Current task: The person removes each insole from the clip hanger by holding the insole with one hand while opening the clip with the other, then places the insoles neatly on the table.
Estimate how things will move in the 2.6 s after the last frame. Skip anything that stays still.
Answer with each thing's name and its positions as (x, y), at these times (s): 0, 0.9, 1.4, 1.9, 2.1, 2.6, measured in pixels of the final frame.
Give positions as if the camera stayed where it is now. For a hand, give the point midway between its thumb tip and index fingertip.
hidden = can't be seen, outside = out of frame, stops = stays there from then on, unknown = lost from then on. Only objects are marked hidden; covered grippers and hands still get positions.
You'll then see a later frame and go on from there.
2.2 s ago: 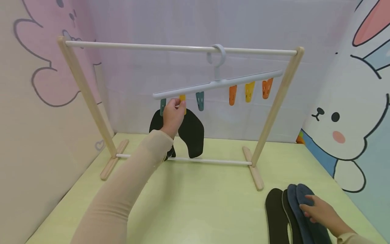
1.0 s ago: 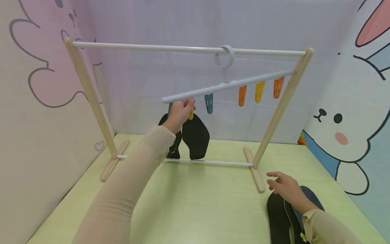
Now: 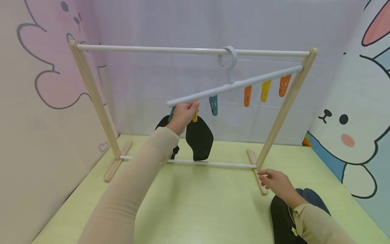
right hand: (257, 175) (241, 162) (234, 157) (232, 154) (233, 150) (223, 142)

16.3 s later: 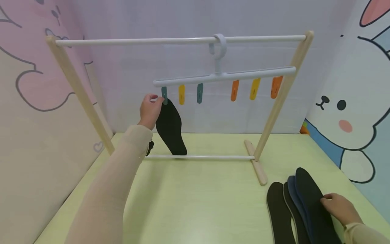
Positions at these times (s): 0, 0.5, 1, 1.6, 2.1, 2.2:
white clip hanger with colored clips: (218, 77) (220, 77) (224, 77) (234, 77) (239, 77) (239, 77)
black insole: hidden hidden (309, 211) (317, 220) stops

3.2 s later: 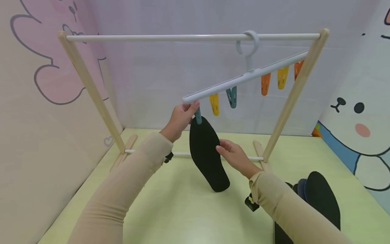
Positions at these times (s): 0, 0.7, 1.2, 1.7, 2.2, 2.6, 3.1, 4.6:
black insole: (207, 153) (209, 157) (216, 160) (218, 160) (221, 162) (222, 163) (224, 164) (233, 168)
right hand: (216, 144) (217, 149) (222, 148) (224, 150) (227, 151) (229, 153) (231, 153) (240, 155)

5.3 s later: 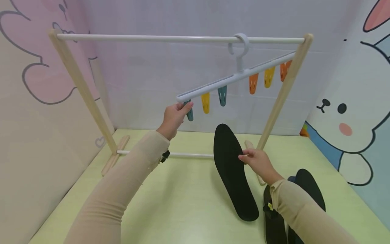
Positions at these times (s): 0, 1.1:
black insole: (233, 172) (247, 184)
right hand: (239, 156) (250, 167)

